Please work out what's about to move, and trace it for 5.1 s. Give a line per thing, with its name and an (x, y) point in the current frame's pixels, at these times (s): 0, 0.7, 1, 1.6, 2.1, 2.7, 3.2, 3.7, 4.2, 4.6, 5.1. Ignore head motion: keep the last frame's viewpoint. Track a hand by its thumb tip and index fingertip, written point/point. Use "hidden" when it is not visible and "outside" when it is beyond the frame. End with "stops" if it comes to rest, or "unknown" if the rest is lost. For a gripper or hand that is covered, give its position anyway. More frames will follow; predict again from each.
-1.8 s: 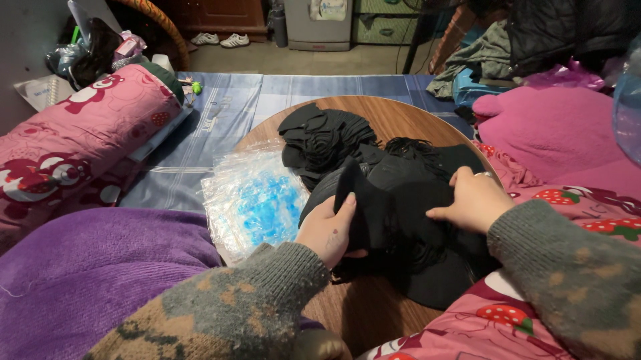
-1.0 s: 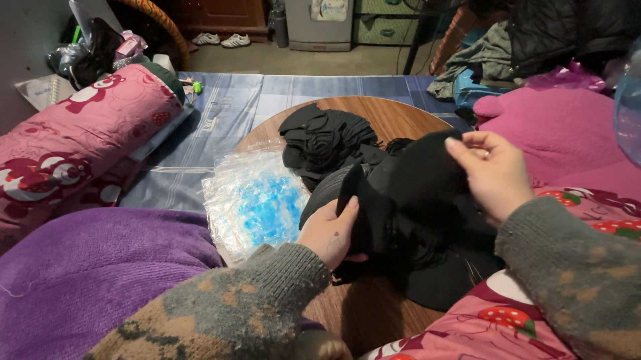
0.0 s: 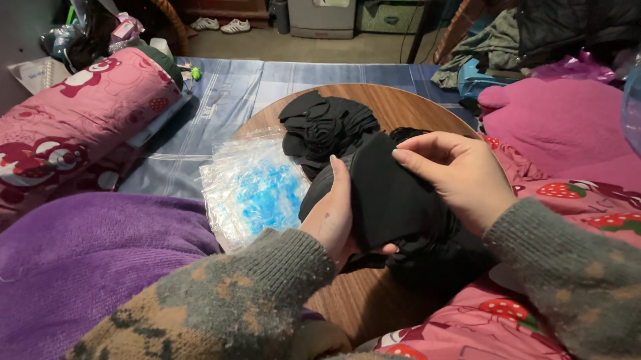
stack of black face masks: (357, 202) (366, 201) (371, 199) (379, 206) (372, 197) (370, 200) (369, 203) (368, 202) (352, 184) (360, 201) (363, 200)
black face mask: hidden hidden hidden hidden (420, 196) (420, 196) (422, 201) (425, 194) (397, 184) (390, 190) (385, 196)
left hand: (336, 155)/(384, 169) (385, 185)/(384, 193) (390, 189)/(390, 199) (382, 205)/(381, 199) (370, 186)/(376, 194) (368, 184)/(366, 187) (368, 187)/(368, 190) (369, 185)/(374, 203) (366, 171)/(372, 185) (360, 153)/(372, 181) (389, 182)/(387, 194)
right hand: (397, 156)/(398, 152) (393, 158)/(394, 143) (382, 173)/(376, 136) (371, 180)/(370, 150) (417, 189)/(440, 164) (427, 199)/(446, 169) (430, 201)/(448, 186) (438, 149)/(438, 140) (408, 159)/(413, 148) (395, 162)/(393, 145) (387, 170)/(383, 148)

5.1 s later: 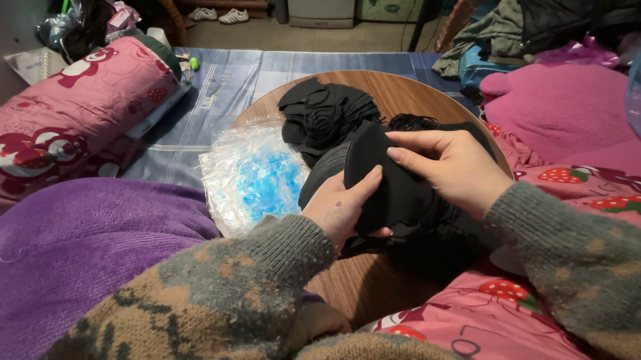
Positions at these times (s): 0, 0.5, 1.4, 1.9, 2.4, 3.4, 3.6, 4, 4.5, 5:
stack of black face masks: (363, 184) (371, 188) (372, 196) (372, 196) (372, 198) (373, 201) stops
left hand: (388, 165)/(387, 178) (392, 171)/(390, 190) (396, 181)/(392, 199) (397, 183)/(391, 202) (399, 186)/(390, 205) (392, 187)/(383, 205) (392, 188)/(385, 206) (390, 188)/(383, 204) (389, 187)/(381, 207) (387, 185)/(377, 206)
right hand: (387, 154)/(382, 132) (382, 169)/(375, 145) (376, 180)/(369, 155) (372, 180)/(365, 158) (371, 184)/(363, 162) (374, 185)/(365, 168) (375, 186)/(365, 169) (371, 187)/(362, 172) (377, 189)/(369, 176) (372, 190)/(367, 176)

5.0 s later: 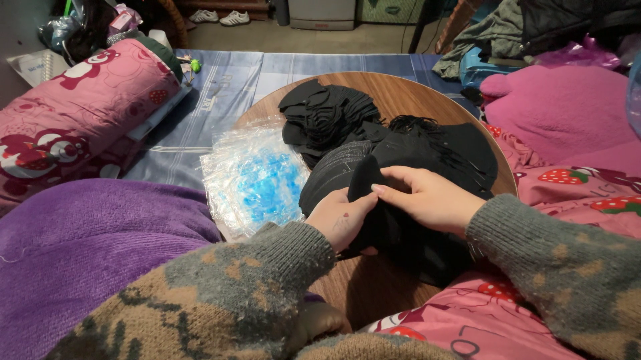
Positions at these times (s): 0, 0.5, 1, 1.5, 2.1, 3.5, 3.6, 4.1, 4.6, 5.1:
stack of black face masks: (373, 205) (373, 206) (373, 207) (373, 209) (373, 211) (371, 218) stops
left hand: (386, 186)/(377, 207) (389, 184)/(382, 208) (388, 184)/(382, 208) (387, 187)/(380, 212) (387, 190)/(379, 215) (383, 198)/(377, 224) (383, 199)/(377, 224) stops
right hand: (372, 190)/(366, 176) (372, 191)/(365, 179) (377, 191)/(368, 180) (371, 194)/(364, 184) (372, 198)/(364, 186) (378, 202)/(372, 191) stops

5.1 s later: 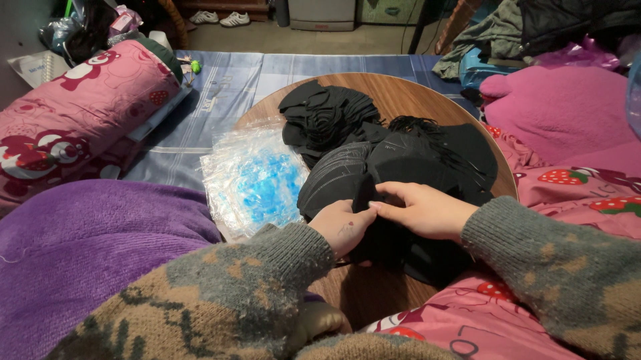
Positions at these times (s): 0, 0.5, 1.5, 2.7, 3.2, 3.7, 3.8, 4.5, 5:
left hand: (382, 203)/(374, 228) (381, 201)/(374, 226) (377, 204)/(367, 222) (381, 208)/(372, 229) (382, 210)/(369, 230) (381, 212)/(369, 231) stops

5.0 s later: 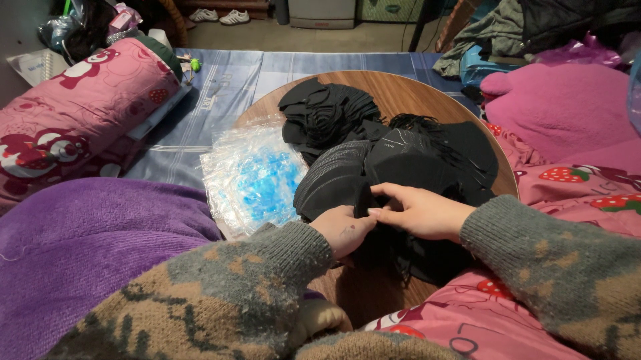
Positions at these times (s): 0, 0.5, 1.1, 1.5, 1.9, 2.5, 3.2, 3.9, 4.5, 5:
left hand: (386, 213)/(371, 232) (385, 214)/(370, 234) (384, 215)/(368, 233) (384, 214)/(370, 234) (387, 215)/(371, 237) (383, 219)/(366, 237) (381, 219)/(361, 237) (387, 223)/(364, 242) (387, 225)/(364, 243) (392, 227)/(366, 244)

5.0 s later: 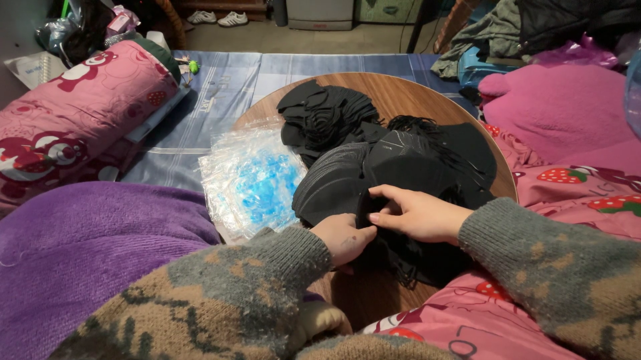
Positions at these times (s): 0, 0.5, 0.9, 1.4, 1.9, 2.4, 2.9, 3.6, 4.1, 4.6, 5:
left hand: (391, 229)/(365, 246) (388, 229)/(364, 250) (391, 234)/(365, 252) (387, 234)/(361, 249) (391, 239)/(366, 254) (395, 239)/(365, 256) (394, 238)/(364, 255) (394, 241)/(360, 255) (383, 238)/(356, 250) (390, 241)/(358, 252) (390, 243)/(361, 258)

